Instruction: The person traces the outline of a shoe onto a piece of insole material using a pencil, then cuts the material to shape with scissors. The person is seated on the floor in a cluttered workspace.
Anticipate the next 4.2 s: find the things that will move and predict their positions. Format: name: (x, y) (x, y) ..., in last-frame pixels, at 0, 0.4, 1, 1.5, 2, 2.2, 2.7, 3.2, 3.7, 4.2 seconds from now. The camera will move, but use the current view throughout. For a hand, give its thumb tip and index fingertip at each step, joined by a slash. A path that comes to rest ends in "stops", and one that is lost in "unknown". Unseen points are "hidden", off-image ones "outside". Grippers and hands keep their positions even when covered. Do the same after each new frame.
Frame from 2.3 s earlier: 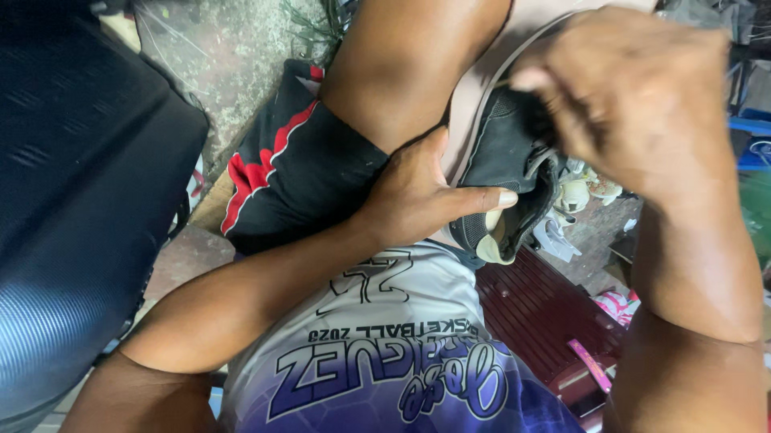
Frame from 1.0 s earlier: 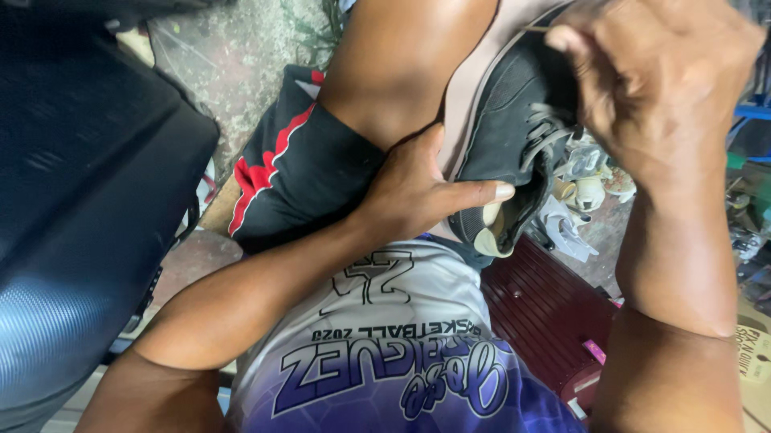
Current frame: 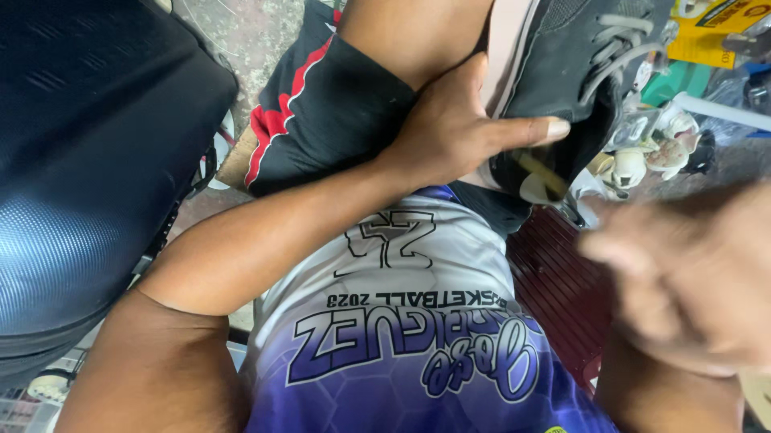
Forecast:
black lace-up sneaker: (572, 72) (555, 96) (549, 127) (543, 129) (548, 138) (529, 120) (537, 55) (538, 51) (540, 63) (535, 94)
pinkish-beige insole sheet: (506, 48) (492, 76) (486, 90) (485, 91) (491, 94) (479, 78) outside outside outside (498, 46)
thin tracing pencil: (545, 176) (487, 171) (483, 170) (484, 181) (508, 190) (576, 206) (584, 146) (585, 124) (562, 164) (531, 198)
left hand: (553, 134)/(521, 75) (548, 130)/(535, 82) (552, 122)/(549, 86) (547, 121)/(531, 89) (558, 129)/(551, 90) (532, 121)/(507, 79) (526, 128)/(521, 76) (530, 124)/(516, 78) (534, 118)/(524, 62) (537, 113)/(530, 67)
right hand: (551, 223)/(570, 199) (481, 203)/(494, 184) (482, 196)/(496, 187) (491, 208)/(507, 203) (513, 206)/(529, 200) (600, 207)/(599, 208) (575, 170)/(603, 156) (567, 163)/(596, 140) (549, 197)/(569, 180) (540, 214)/(545, 199)

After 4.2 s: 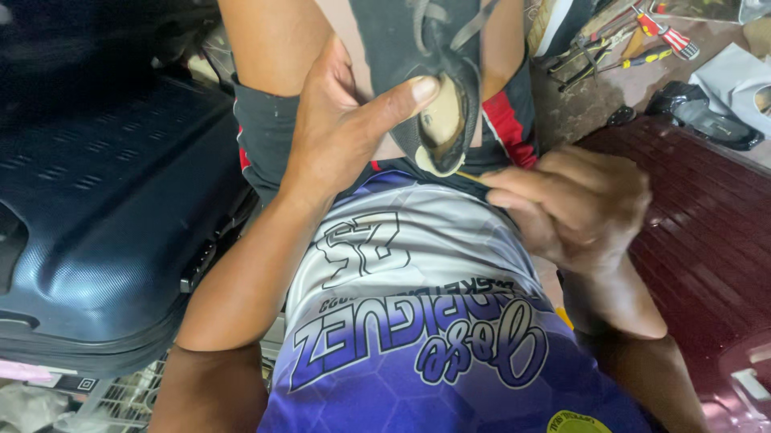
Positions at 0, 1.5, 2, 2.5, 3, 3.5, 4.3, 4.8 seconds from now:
black lace-up sneaker: (424, 66) (391, 11) (396, 5) (388, 8) (386, 9) (384, 7) (392, 6) (404, 3)
pinkish-beige insole sheet: (349, 42) (464, 10) (472, 1) outside outside outside outside outside
thin tracing pencil: (472, 178) hidden outside outside (507, 42) (534, 6) outside outside
left hand: (429, 88)/(411, 36) (414, 118)/(401, 60) (424, 117)/(403, 68) (423, 120)/(401, 67) (420, 118)/(398, 67) (422, 116)/(400, 61) (425, 118)/(402, 69) (430, 114)/(411, 73)
right hand: (488, 194)/(492, 174) (568, 257)/(544, 268) outside (511, 19)/(533, 12) (495, 59)/(531, 56) (503, 29)/(542, 36) (512, 2)/(546, 1) outside

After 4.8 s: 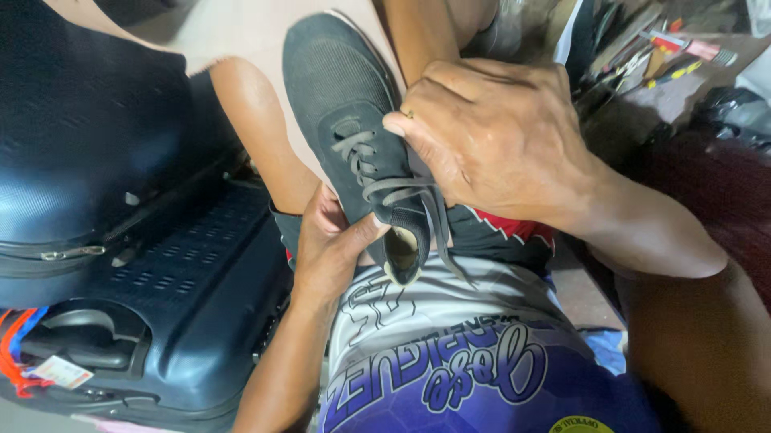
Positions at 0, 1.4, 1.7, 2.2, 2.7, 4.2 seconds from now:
black lace-up sneaker: (354, 138) (359, 146) (361, 145) (361, 143) (363, 147) (545, 128)
pinkish-beige insole sheet: (283, 72) (267, 9) (272, 18) (279, 23) (277, 35) (323, 127)
thin tracing pencil: (408, 115) (328, 30) (371, 84) (387, 137) (414, 202) hidden
left hand: (386, 213)/(372, 180) (368, 216)/(368, 178) (370, 216)/(370, 178) (371, 215)/(371, 178) (381, 220)/(370, 178) (349, 221)/(315, 170)
right hand: (398, 128)/(429, 123) (351, 47)/(373, 49) (375, 97)/(416, 100) (398, 140)/(420, 138) (415, 202)/(439, 178) (566, 147)/(586, 143)

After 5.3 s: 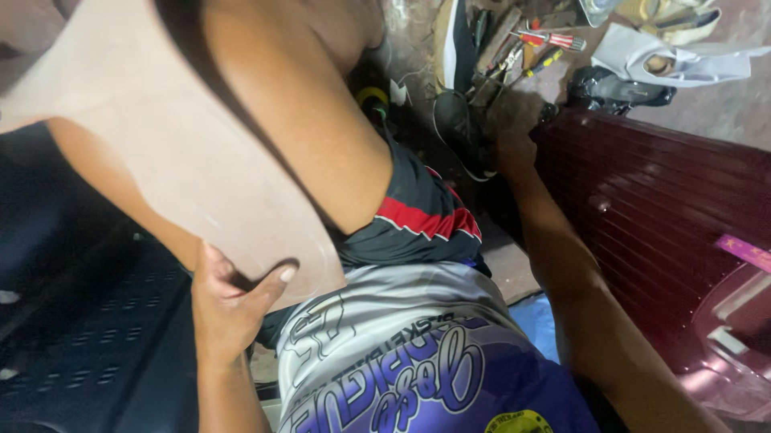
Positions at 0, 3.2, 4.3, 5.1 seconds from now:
pinkish-beige insole sheet: (193, 150) (111, 5) (204, 132) (181, 130)
large metal scissors: hidden hidden (503, 7) (323, 234)
left hand: (292, 268)/(248, 214) (240, 283)/(221, 257) (259, 220)/(217, 170) (258, 221)/(232, 184)
right hand: (490, 136)/(495, 123) outside outside (317, 244)/(343, 238)

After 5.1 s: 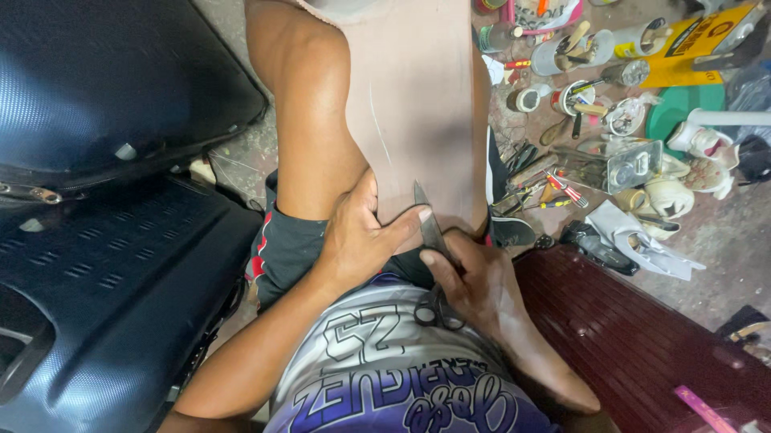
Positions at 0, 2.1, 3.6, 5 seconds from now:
pinkish-beige insole sheet: (410, 108) outside (356, 92) (358, 97)
large metal scissors: (434, 247) (489, 208) (456, 197) (440, 183)
left hand: (423, 209)/(410, 169) outside (404, 153)/(367, 111) (406, 151)/(362, 113)
right hand: (429, 253)/(446, 258) (478, 272)/(464, 265) (447, 271)/(447, 263) (426, 243)/(435, 247)

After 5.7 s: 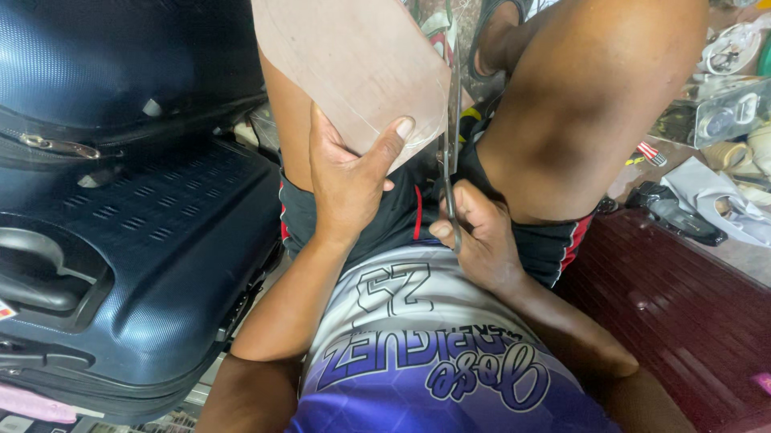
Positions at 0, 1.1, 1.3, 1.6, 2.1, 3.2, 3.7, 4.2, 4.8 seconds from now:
pinkish-beige insole sheet: (355, 72) (349, 77) (349, 79) (337, 88) (343, 93) (340, 97) (338, 97) (331, 104) (348, 112)
large metal scissors: (451, 156) (445, 151) (445, 149) (438, 161) (434, 156) (435, 151) (427, 141) (428, 145) (437, 170)
left hand: (404, 124)/(362, 85) (392, 139)/(352, 94) (392, 140)/(351, 94) (377, 153)/(338, 102) (372, 159)/(338, 107) (364, 166)/(342, 112) (367, 165)/(345, 114) (348, 151)/(339, 103) (363, 177)/(353, 145)
right hand: (426, 224)/(453, 222) (430, 217)/(452, 209) (431, 220)/(457, 212) (428, 234)/(462, 225) (425, 229)/(454, 216) (439, 228)/(466, 216) (433, 222)/(455, 203) (438, 226)/(467, 207) (447, 245)/(474, 224)

